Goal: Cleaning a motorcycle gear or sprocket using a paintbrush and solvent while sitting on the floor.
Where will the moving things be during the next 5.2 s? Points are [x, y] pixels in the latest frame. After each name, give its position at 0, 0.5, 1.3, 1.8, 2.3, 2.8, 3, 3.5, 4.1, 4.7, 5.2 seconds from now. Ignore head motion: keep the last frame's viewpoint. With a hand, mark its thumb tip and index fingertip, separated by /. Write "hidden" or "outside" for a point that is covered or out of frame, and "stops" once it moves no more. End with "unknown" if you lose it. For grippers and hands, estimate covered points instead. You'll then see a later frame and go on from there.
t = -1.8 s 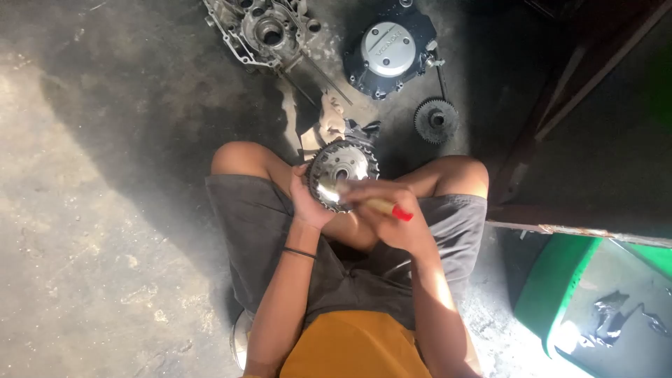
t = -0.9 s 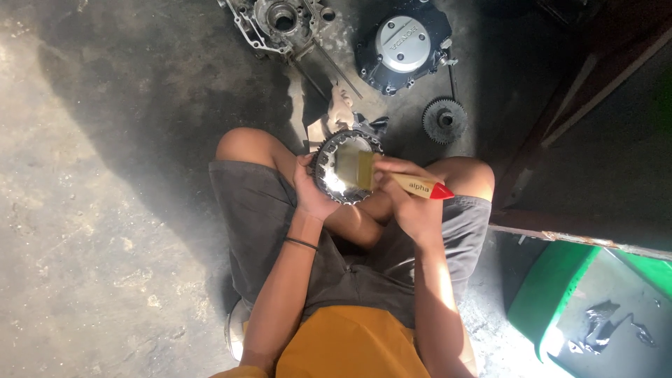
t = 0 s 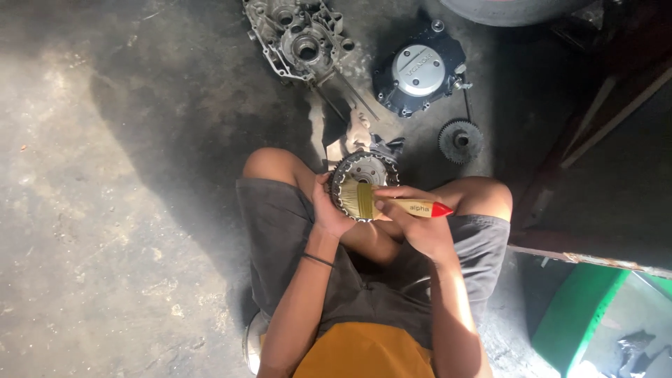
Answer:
round metal clutch basket gear: [364, 186] [364, 187] [328, 187] [331, 180] [333, 180] [344, 180] [341, 187] [350, 186] [349, 186] [345, 190] [349, 187]
wooden paintbrush with red tip: [393, 205] [404, 192] [364, 197] [367, 197] [375, 191] [364, 220] [385, 201] [377, 218] [386, 211] [407, 202] [385, 208]
left hand: [326, 170]/[350, 167] [328, 174]/[353, 168] [289, 177]/[317, 145] [293, 166]/[320, 140] [293, 166]/[322, 140] [300, 164]/[330, 147] [303, 164]/[336, 154] [310, 169]/[340, 160] [311, 168]/[342, 161] [306, 164]/[340, 152] [308, 171]/[336, 161]
right hand: [374, 208]/[373, 192] [386, 196]/[390, 179] [339, 203]/[340, 181] [342, 203]/[349, 183] [354, 192]/[357, 171] [348, 221]/[335, 207] [365, 203]/[357, 188] [363, 223]/[352, 212] [367, 211]/[360, 201] [390, 199]/[384, 188] [366, 210]/[360, 197]

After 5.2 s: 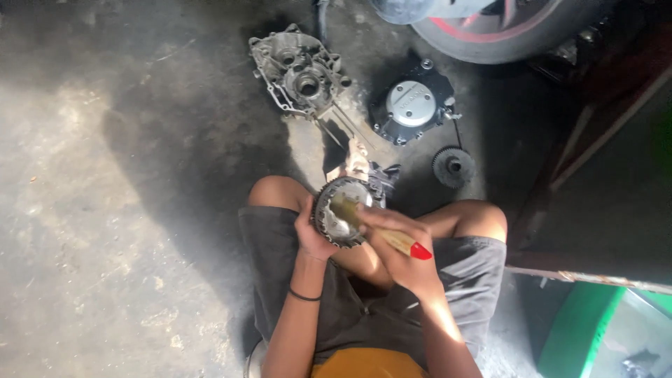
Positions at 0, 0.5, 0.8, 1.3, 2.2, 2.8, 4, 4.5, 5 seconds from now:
wooden paintbrush with red tip: [380, 230] [390, 234] [390, 225] [394, 218] [388, 228] [386, 222] [382, 212] [378, 230] [385, 239]
right hand: [362, 232]/[357, 219] [375, 240]/[369, 231] [372, 225]/[370, 213] [378, 217]/[379, 203] [374, 233]/[369, 216] [366, 220]/[367, 206] [359, 223]/[371, 196] [367, 250]/[364, 224] [384, 252]/[366, 235]

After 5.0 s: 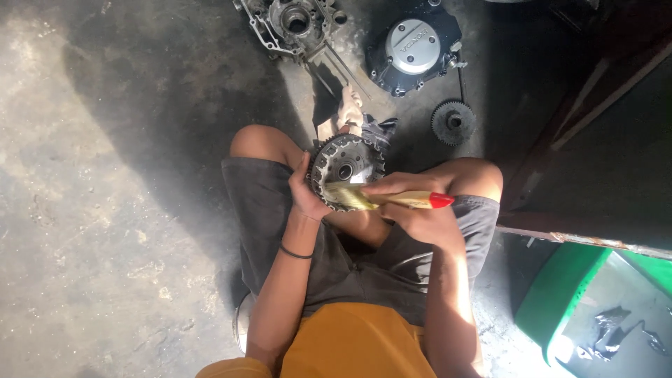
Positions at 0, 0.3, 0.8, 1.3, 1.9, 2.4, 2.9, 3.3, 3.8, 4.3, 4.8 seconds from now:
wooden paintbrush with red tip: [385, 197] [391, 177] [390, 180] [394, 179] [388, 185] [394, 186] [393, 184] [408, 169] [402, 180] [409, 173] [401, 185]
left hand: [304, 144]/[342, 137] [305, 143]/[342, 135] [300, 144]/[342, 140] [314, 139]/[349, 139] [313, 147]/[338, 145] [315, 150]/[338, 145] [320, 150]/[342, 149] [316, 147]/[341, 142] [323, 149]/[350, 146] [322, 144]/[356, 138] [316, 147]/[354, 137]
right hand: [383, 211]/[366, 193] [377, 186]/[375, 161] [372, 191]/[370, 169] [379, 193]/[374, 168] [372, 206]/[370, 183] [385, 194]/[378, 180] [374, 194]/[368, 170] [395, 177]/[390, 160] [387, 189]/[385, 167] [397, 172]/[408, 155] [388, 196]/[394, 167]

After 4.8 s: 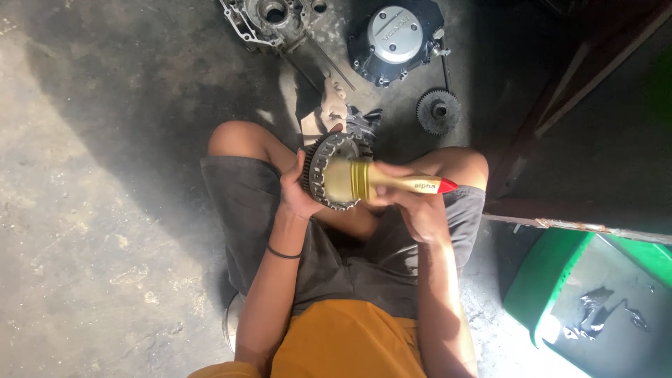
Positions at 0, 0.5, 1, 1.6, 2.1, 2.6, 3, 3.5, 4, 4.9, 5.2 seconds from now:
wooden paintbrush with red tip: [388, 182] [385, 193] [399, 178] [387, 184] [372, 187] [359, 188] [360, 187] [366, 187] [375, 187] [378, 183] [355, 194]
left hand: [300, 146]/[339, 134] [298, 151]/[330, 124] [301, 152]/[336, 127] [314, 147]/[341, 144] [307, 140]/[336, 141] [295, 139]/[334, 140] [298, 138]/[330, 141] [304, 141]/[328, 140] [302, 140]/[334, 139] [299, 146]/[327, 141] [293, 139]/[329, 142]
right hand: [376, 194]/[381, 164] [371, 200]/[366, 186] [385, 182]/[386, 165] [383, 184]/[372, 175] [368, 192]/[351, 186] [353, 195]/[339, 178] [354, 197]/[339, 177] [360, 192]/[346, 173] [367, 193]/[356, 174] [373, 185]/[362, 170] [346, 206]/[335, 192]

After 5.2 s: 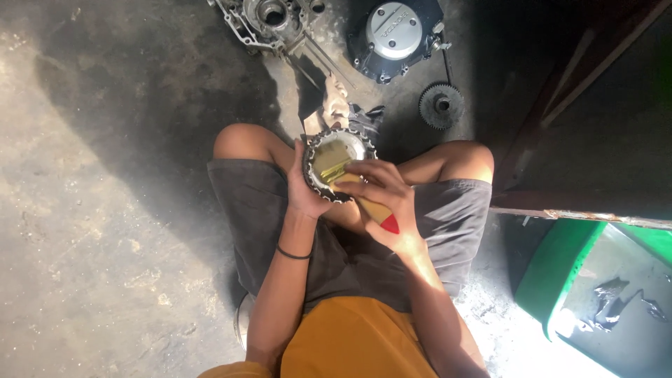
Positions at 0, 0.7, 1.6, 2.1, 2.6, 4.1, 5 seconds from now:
wooden paintbrush with red tip: [356, 191] [372, 185] [367, 187] [366, 188] [356, 195] [374, 184] [361, 183]
right hand: [347, 203]/[335, 190] [361, 205]/[342, 174] [361, 196]/[347, 174] [357, 194]/[347, 175] [360, 231]/[334, 183] [369, 195]/[359, 169] [362, 218]/[341, 172]

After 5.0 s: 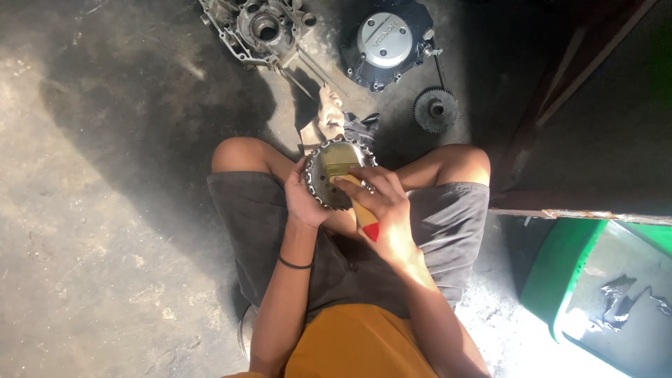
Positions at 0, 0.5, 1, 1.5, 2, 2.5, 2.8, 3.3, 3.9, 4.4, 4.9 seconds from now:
wooden paintbrush with red tip: [353, 192] [364, 191] [374, 189] [384, 195] [387, 191] [383, 192] [366, 196] [345, 199] [344, 198] [349, 205] [377, 196]
left hand: [303, 157]/[317, 155] [301, 151]/[327, 146] [297, 149]/[333, 141] [306, 163]/[333, 157] [309, 160]/[336, 145] [306, 156]/[337, 147] [303, 157]/[334, 153] [305, 153]/[327, 147] [304, 156]/[326, 147] [306, 159]/[329, 153] [310, 154]/[341, 151]
right hand: [353, 226]/[334, 182] [351, 201]/[349, 181] [368, 193]/[359, 179] [378, 197]/[372, 187] [377, 192]/[372, 178] [376, 194]/[368, 180] [351, 219]/[352, 183] [404, 304]/[385, 279] [384, 325]/[374, 310] [360, 254]/[333, 227] [372, 210]/[365, 206]

